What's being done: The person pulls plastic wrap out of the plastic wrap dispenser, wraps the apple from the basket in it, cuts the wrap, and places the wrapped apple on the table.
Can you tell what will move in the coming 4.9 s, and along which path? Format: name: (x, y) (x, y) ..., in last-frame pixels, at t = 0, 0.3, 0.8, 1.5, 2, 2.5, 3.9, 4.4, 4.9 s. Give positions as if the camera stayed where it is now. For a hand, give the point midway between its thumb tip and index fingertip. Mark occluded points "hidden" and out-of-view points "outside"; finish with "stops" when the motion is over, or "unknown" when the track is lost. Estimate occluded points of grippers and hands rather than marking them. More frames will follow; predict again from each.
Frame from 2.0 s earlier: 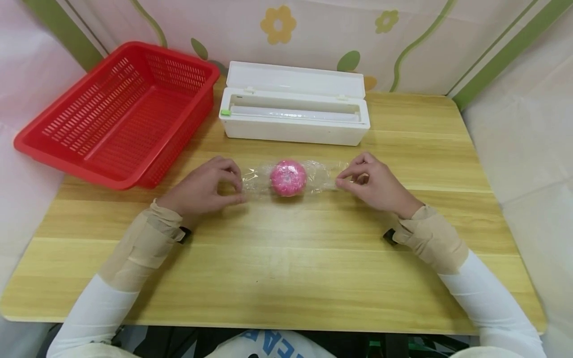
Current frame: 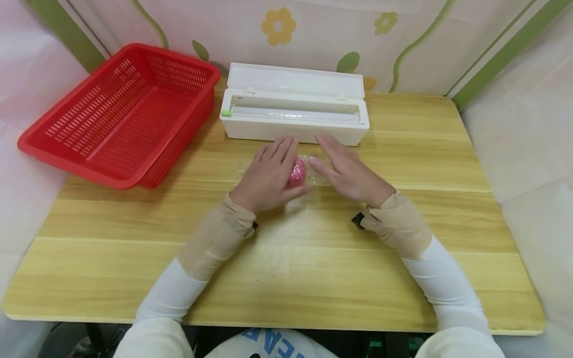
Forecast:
pink-red apple: (291, 173) (292, 172) (290, 171) (291, 154) (291, 151) (291, 159) (300, 158) (295, 151) (293, 148)
clear plastic wrap sheet: (297, 173) (300, 173) (302, 171) (307, 152) (307, 150) (309, 155) (319, 151) (314, 140) (311, 132)
left hand: (303, 163) (310, 168) (301, 170) (299, 148) (295, 142) (298, 152) (308, 156) (303, 148) (300, 147)
right hand: (315, 143) (310, 146) (324, 140) (347, 129) (347, 129) (348, 131) (355, 122) (342, 122) (331, 118)

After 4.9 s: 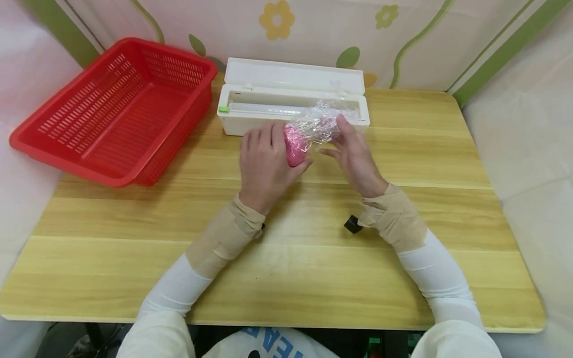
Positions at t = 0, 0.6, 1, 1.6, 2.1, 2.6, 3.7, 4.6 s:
pink-red apple: (292, 145) (304, 156) (299, 151) (292, 150) (289, 151) (295, 165) (303, 157) (302, 152)
clear plastic wrap sheet: (310, 129) (326, 140) (317, 134) (312, 141) (311, 146) (316, 156) (299, 166) (295, 167)
left hand: (299, 144) (310, 152) (305, 149) (299, 147) (296, 150) (302, 166) (306, 153) (303, 147)
right hand: (330, 115) (314, 125) (310, 132) (329, 119) (336, 126) (341, 127) (329, 142) (310, 159)

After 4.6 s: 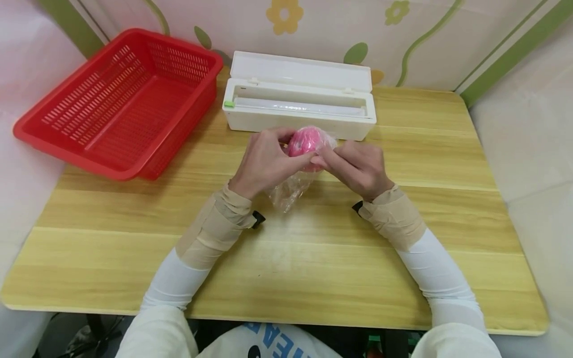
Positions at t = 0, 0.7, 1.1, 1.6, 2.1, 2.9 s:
pink-red apple: (308, 149) (306, 148) (294, 133) (290, 114) (315, 134) (309, 136)
clear plastic wrap sheet: (302, 164) (302, 162) (293, 149) (290, 131) (311, 144) (306, 146)
left hand: (310, 144) (307, 148) (298, 133) (288, 118) (303, 131) (303, 135)
right hand: (317, 157) (315, 153) (305, 150) (306, 148) (330, 112) (325, 126)

